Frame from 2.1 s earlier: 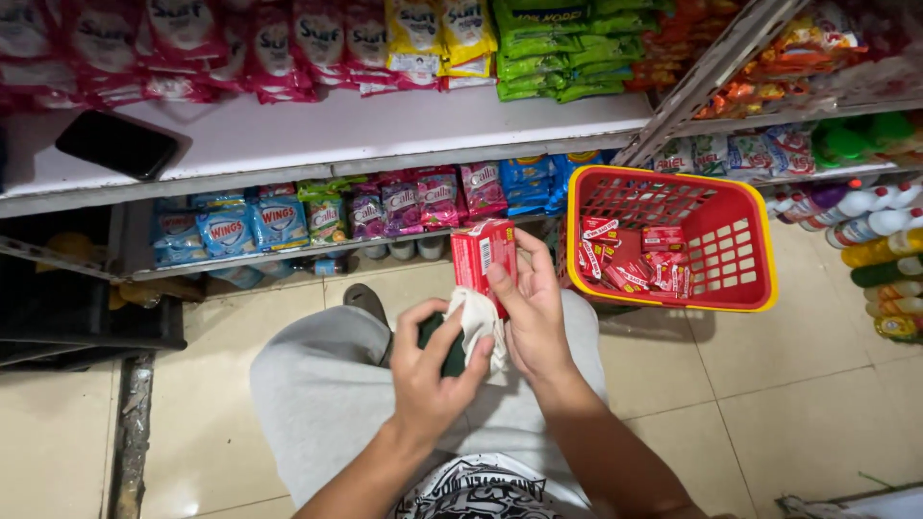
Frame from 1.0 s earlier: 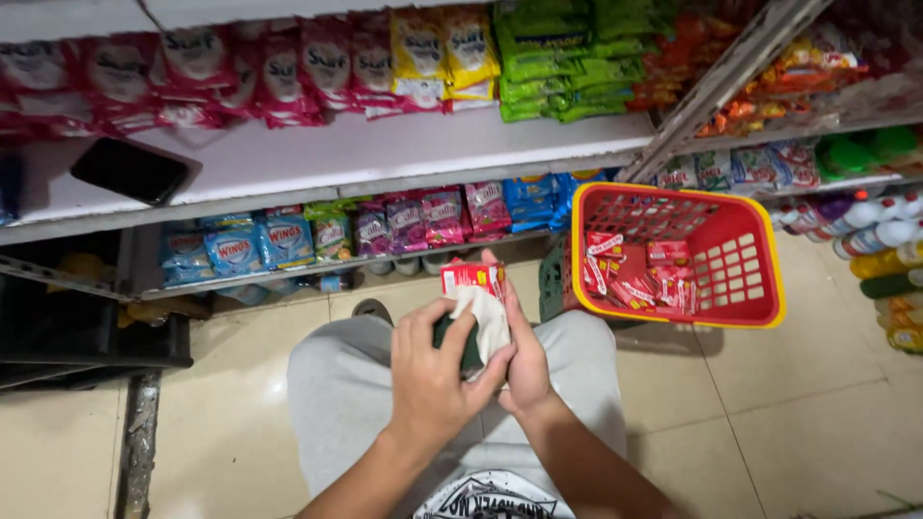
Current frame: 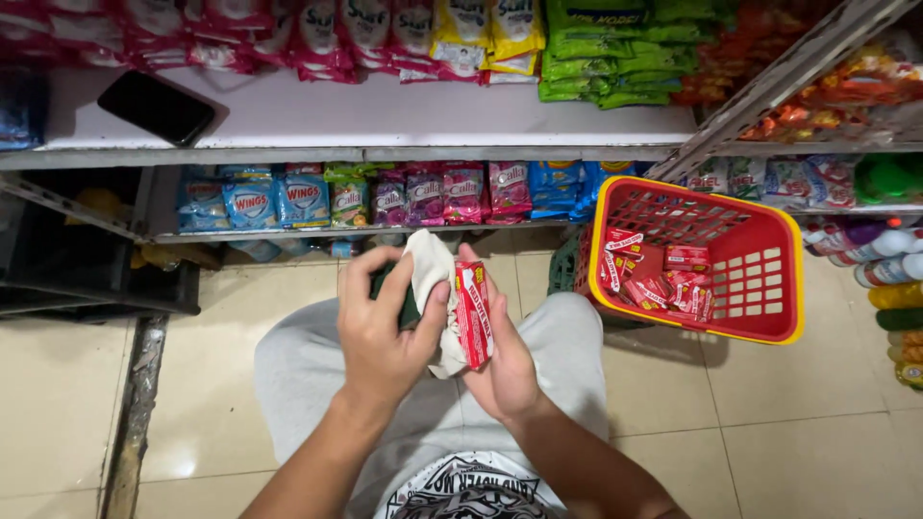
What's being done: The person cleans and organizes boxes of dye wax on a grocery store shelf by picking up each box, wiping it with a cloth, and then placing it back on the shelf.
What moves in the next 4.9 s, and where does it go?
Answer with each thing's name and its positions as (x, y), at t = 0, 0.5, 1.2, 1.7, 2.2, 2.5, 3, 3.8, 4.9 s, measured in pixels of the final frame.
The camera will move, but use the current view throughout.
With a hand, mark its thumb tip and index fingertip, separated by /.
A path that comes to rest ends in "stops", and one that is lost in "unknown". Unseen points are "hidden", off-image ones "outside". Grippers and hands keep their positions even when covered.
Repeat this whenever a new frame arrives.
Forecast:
red dye wax box: (473, 313) (499, 309) (482, 279) (490, 249) (517, 276) (493, 303) (509, 312) (485, 290) (481, 268)
white and dark green wiping cloth: (428, 298) (466, 310) (444, 293) (475, 298) (467, 346) (443, 302) (461, 306) (443, 304) (492, 319)
left hand: (447, 290)/(420, 257) (485, 313)/(460, 277) (470, 294)/(431, 260) (502, 311)/(481, 272) (475, 344)/(465, 307) (447, 322)/(450, 276) (469, 316)/(471, 281) (456, 310)/(440, 273) (502, 332)/(498, 291)
right hand: (506, 290)/(464, 248) (532, 287)/(492, 245) (533, 330)/(495, 239) (568, 304)/(509, 231) (572, 292)/(541, 214) (512, 351)/(498, 237) (516, 348)/(496, 265) (488, 300)/(481, 245) (523, 243)/(477, 216)

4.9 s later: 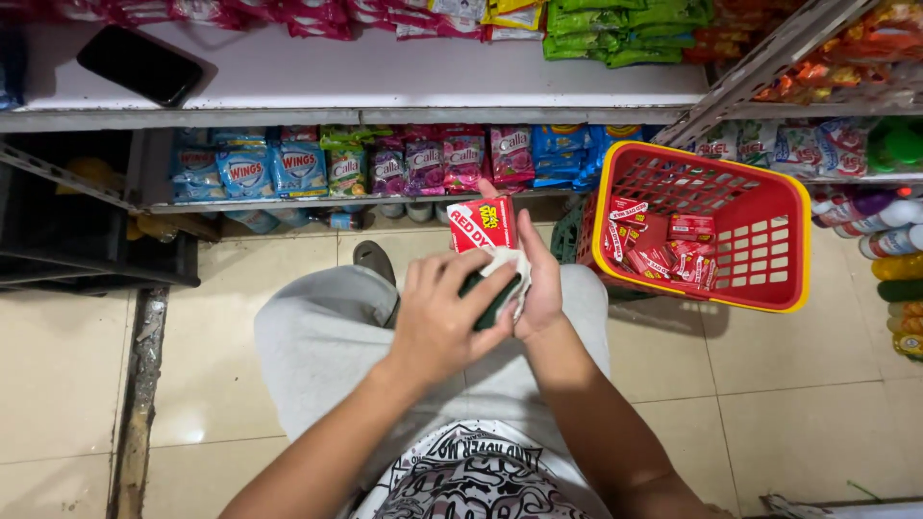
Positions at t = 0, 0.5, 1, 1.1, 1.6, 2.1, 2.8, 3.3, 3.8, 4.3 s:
red dye wax box: (483, 235) (484, 228) (489, 215) (496, 218) (514, 230) (538, 240) (479, 230) (537, 237) (521, 231) (496, 221)
white and dark green wiping cloth: (495, 288) (476, 275) (475, 266) (480, 270) (497, 284) (468, 330) (458, 281) (468, 324) (469, 332) (435, 297)
left hand: (504, 302)/(502, 259) (490, 294)/(487, 250) (496, 282)/(488, 231) (498, 294)/(496, 243) (517, 303)/(533, 297) (460, 303)/(462, 244) (468, 249)/(431, 201) (499, 281)/(501, 252) (490, 299)/(479, 219) (446, 235)/(468, 196)
right hand: (528, 209)/(480, 180) (546, 214)/(479, 180) (534, 218)/(489, 193) (524, 213)/(498, 184) (558, 202)/(492, 212) (600, 201)/(543, 167) (529, 289)/(541, 232) (585, 219)/(593, 178) (567, 205)/(545, 196) (563, 261)/(574, 216)

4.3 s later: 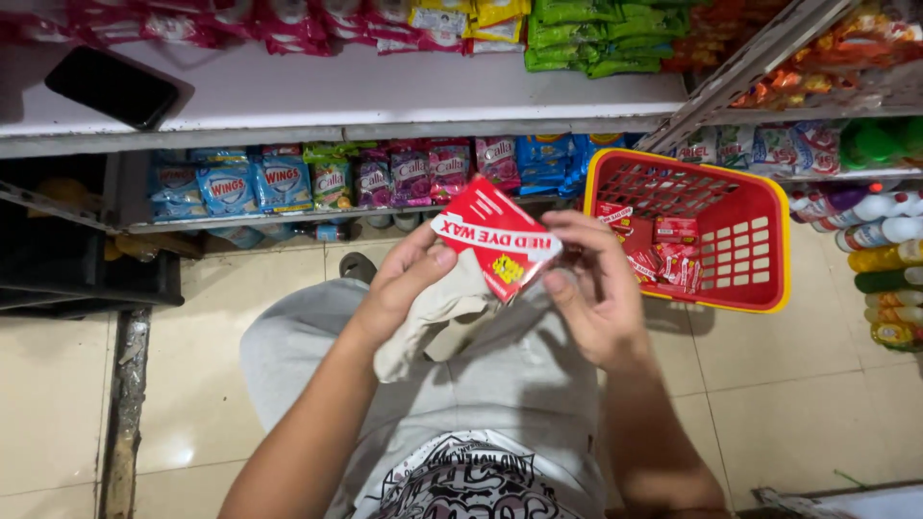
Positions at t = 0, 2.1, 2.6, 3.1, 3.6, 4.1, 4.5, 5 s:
red dye wax box: (495, 238) outside outside hidden hidden hidden hidden hidden
red dye wax box: hidden hidden hidden hidden hidden (562, 268) (590, 268) (452, 241)
white and dark green wiping cloth: (437, 313) hidden hidden hidden (507, 339) (530, 341) (530, 305) (466, 285)
right hand: (560, 275)/(570, 232) outside outside (740, 147)/(725, 141) (605, 261)/(606, 264) (556, 264)/(560, 250) (596, 293)/(597, 266) (492, 264)/(464, 244)

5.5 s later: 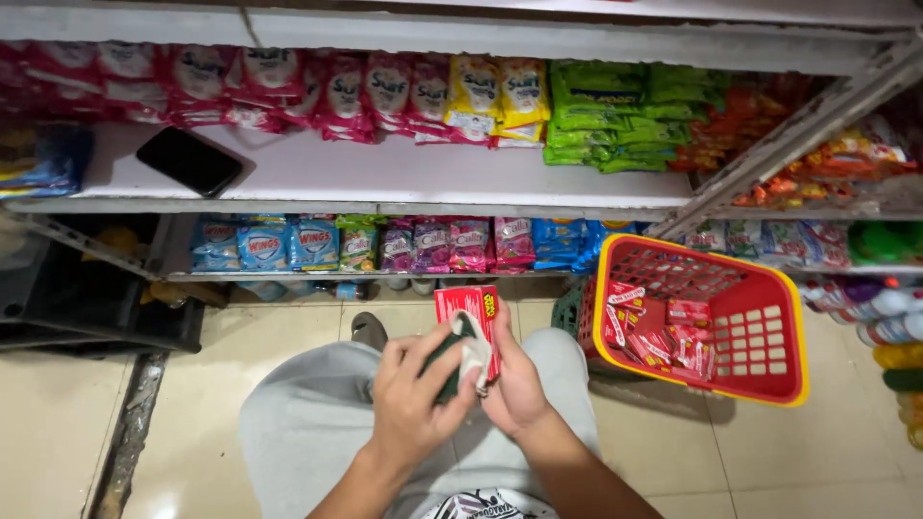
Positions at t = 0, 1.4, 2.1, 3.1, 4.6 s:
red dye wax box: (470, 323) (570, 453) (489, 374) (556, 384) (517, 340)
white and dark green wiping cloth: (460, 358) (583, 413) (453, 371) (553, 401) (501, 383)
left hand: (472, 370)/(463, 340) (594, 444)/(602, 410) (478, 381)/(469, 355) (562, 426)/(570, 394) (520, 400)/(505, 359)
right hand: (507, 316)/(471, 300) (600, 416)/(590, 367) (515, 347)/(486, 313) (597, 388)/(564, 346) (559, 343)/(508, 308)

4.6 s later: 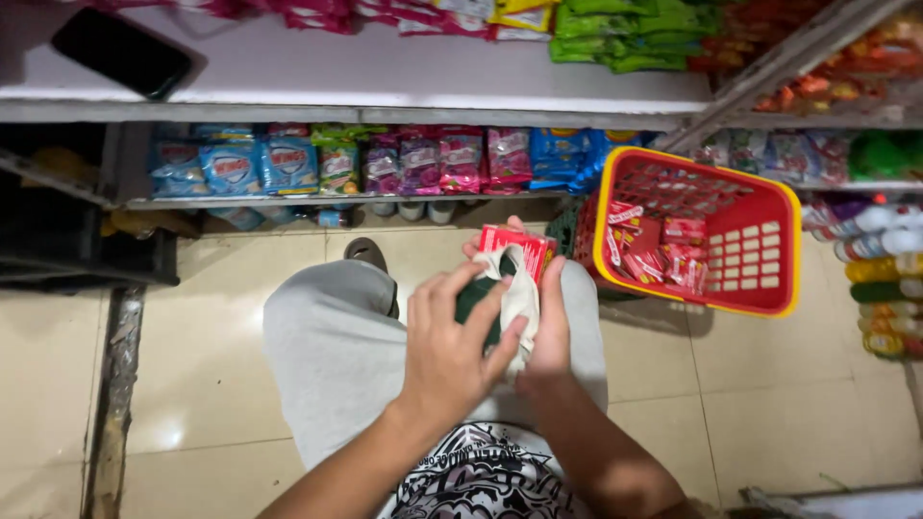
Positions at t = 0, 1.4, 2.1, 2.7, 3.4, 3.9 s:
red dye wax box: (515, 259) (497, 261) (542, 278) (587, 325) (570, 315) (503, 276)
white and dark green wiping cloth: (499, 304) (464, 321) (537, 319) (560, 335) (546, 313) (499, 325)
left hand: (518, 322)/(503, 278) (489, 331)/(465, 298) (551, 330)/(543, 292) (574, 340)/(562, 295) (557, 321)/(548, 286) (513, 341)/(502, 299)
right hand: (561, 262)/(505, 225) (503, 273)/(508, 223) (566, 313)/(536, 279) (624, 343)/(590, 288) (596, 329)/(571, 278) (542, 293)/(509, 254)

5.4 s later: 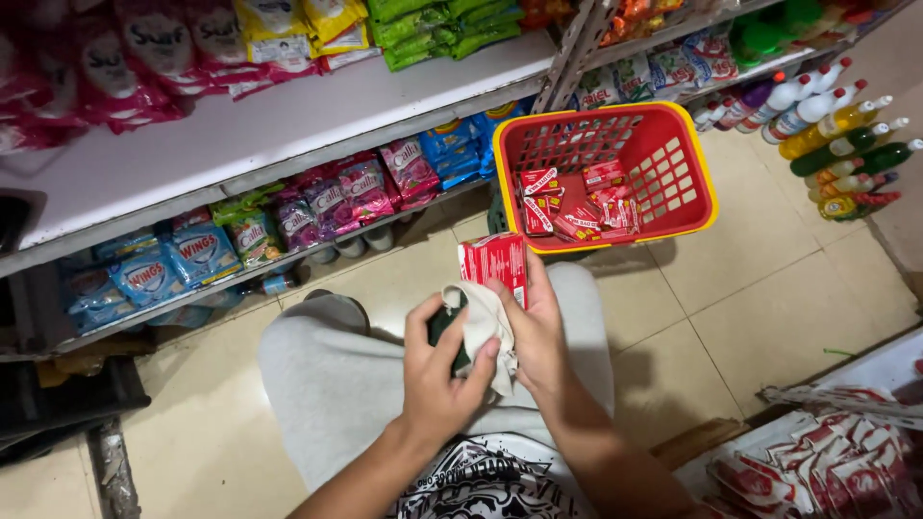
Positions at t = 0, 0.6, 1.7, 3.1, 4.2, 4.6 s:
red dye wax box: (493, 271) (435, 286) (480, 288) (347, 292) (390, 283) (441, 275)
white and dark green wiping cloth: (476, 334) (404, 302) (459, 323) (332, 341) (389, 343) (441, 331)
left hand: (489, 342)/(468, 308) (421, 310)/(398, 286) (474, 324)/(444, 283) (337, 326)/(309, 302) (405, 341)/(363, 310) (467, 354)/(434, 316)
right hand: (492, 283)/(502, 243) (464, 279)/(440, 243) (502, 323)/(485, 274) (376, 339)/(365, 280) (423, 297)/(389, 271) (472, 273)/(404, 282)

